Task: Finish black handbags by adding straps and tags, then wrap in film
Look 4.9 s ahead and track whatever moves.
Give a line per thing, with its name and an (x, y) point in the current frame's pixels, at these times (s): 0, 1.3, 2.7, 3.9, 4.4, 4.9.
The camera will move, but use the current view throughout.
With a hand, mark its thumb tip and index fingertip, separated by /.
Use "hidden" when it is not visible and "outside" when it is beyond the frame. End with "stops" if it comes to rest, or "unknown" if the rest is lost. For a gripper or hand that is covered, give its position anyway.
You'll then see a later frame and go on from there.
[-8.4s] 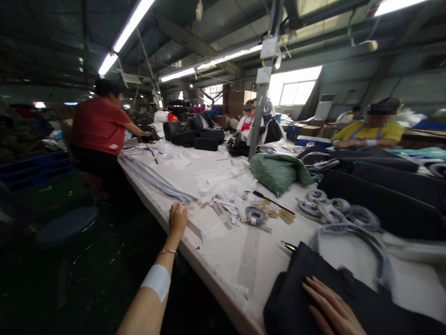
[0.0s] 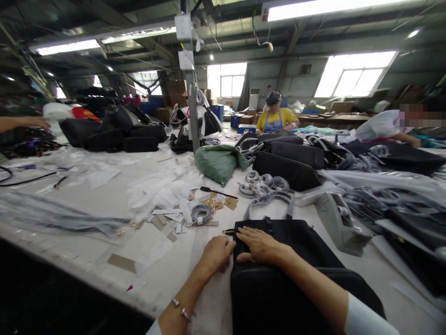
black handbag with wrapped handles: (289, 277) (301, 273) stops
brown and white hang tag with string: hidden (212, 212) (225, 227) hidden hidden hidden
left hand: (233, 240)/(232, 253) (221, 192)/(218, 196) (222, 212)/(220, 201) (264, 240)/(265, 225) unknown
right hand: (238, 261)/(236, 234) (235, 208)/(235, 201) (225, 222)/(231, 226) (266, 218)/(263, 224) (311, 223)/(295, 223) (267, 238)/(267, 243)

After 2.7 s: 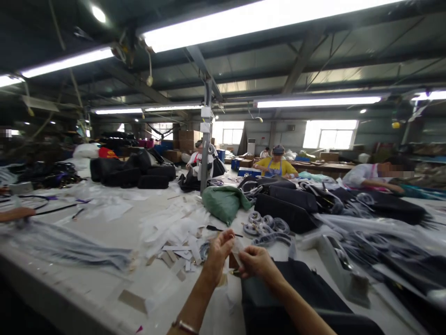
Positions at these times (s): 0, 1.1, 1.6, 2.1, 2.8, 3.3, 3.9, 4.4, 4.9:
black handbag with wrapped handles: (296, 302) (296, 302) (296, 302) (296, 302) (299, 322) (284, 294) (282, 274) stops
brown and white hang tag with string: (236, 257) hidden hidden hidden (283, 291) (280, 285) (277, 281) (267, 268) (253, 251)
left hand: (233, 241)/(231, 233) (269, 272)/(270, 259) unknown
right hand: (236, 251)/(240, 259) (268, 246)/(267, 255) (298, 245)/(290, 250) (271, 265)/(272, 271) (264, 252)/(263, 256) (254, 259)/(256, 260) (258, 253)/(259, 253) (262, 254)/(260, 252) (258, 252)/(257, 251)

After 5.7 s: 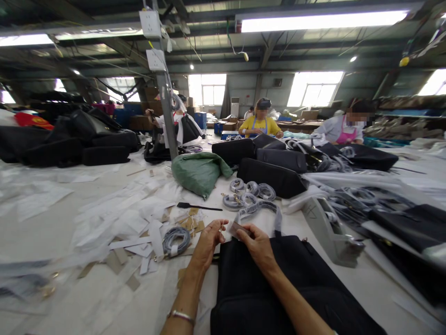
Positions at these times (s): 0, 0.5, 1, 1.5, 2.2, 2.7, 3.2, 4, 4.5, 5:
black handbag with wrapped handles: (275, 288) (275, 288) (275, 288) (275, 288) (287, 310) (294, 308) (292, 318) (294, 325) (282, 320) (277, 325)
brown and white hang tag with string: (233, 230) (231, 236) (219, 231) (207, 225) (228, 243) (231, 253) (238, 263) (229, 239) (214, 230) (214, 242)
left hand: (221, 221)/(227, 222) (226, 236)/(233, 229) (224, 233)/(224, 233) (212, 224)/(209, 221) (236, 249)/(233, 253) (238, 264)/(236, 262) (244, 276)/(241, 272) (237, 246)/(233, 247) (220, 226)/(217, 225) (219, 227)/(214, 225)
right hand: (237, 231)/(237, 233) (232, 238)/(230, 239) (255, 220)/(252, 219) (248, 227)/(244, 221) (282, 215)/(279, 211) (308, 216)/(294, 220) (298, 219)/(287, 223) (306, 251)/(301, 238) (254, 237)/(249, 235) (240, 251)/(235, 245)

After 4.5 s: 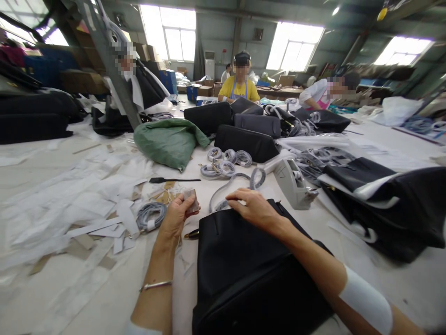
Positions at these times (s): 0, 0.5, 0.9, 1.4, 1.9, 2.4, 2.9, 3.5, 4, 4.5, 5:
brown and white hang tag with string: (190, 201) (192, 212) (206, 215) hidden hidden hidden hidden hidden hidden hidden (197, 220)
left hand: (197, 196)/(194, 196) (196, 197)/(191, 196) (214, 213)/(217, 216) (217, 225)/(219, 227) (211, 212)/(211, 215) (212, 215)/(208, 212) (217, 220)/(211, 227) (211, 213)/(207, 219) (208, 215)/(207, 218) (209, 216)/(207, 219) (197, 216)/(197, 217)
right hand: (231, 201)/(226, 200) (218, 215)/(213, 210) (221, 211)/(214, 208) (222, 215)/(216, 216) (218, 215)/(216, 215) (222, 208)/(220, 213) (221, 208)/(221, 211) (214, 214)/(214, 215) (214, 214)/(214, 215) (214, 212)/(215, 213) (211, 217)/(211, 217)

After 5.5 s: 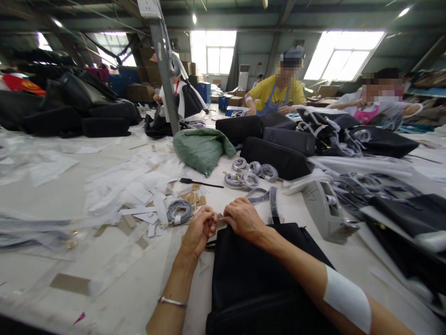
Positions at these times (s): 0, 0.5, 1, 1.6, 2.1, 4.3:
black handbag with wrapped handles: (270, 282) (268, 280) (267, 280) (268, 281) (268, 283) (273, 317)
brown and white hang tag with string: (220, 222) (220, 219) (221, 226) (220, 227) (259, 189) (268, 243)
left hand: (215, 214)/(211, 215) (222, 219)/(225, 213) (220, 219)/(221, 226) (217, 218)/(215, 223) (221, 216)/(221, 220) outside
right hand: (224, 220)/(226, 221) (226, 221)/(228, 223) (228, 220)/(225, 221) (226, 223)/(229, 226) (263, 185)/(262, 189) unknown

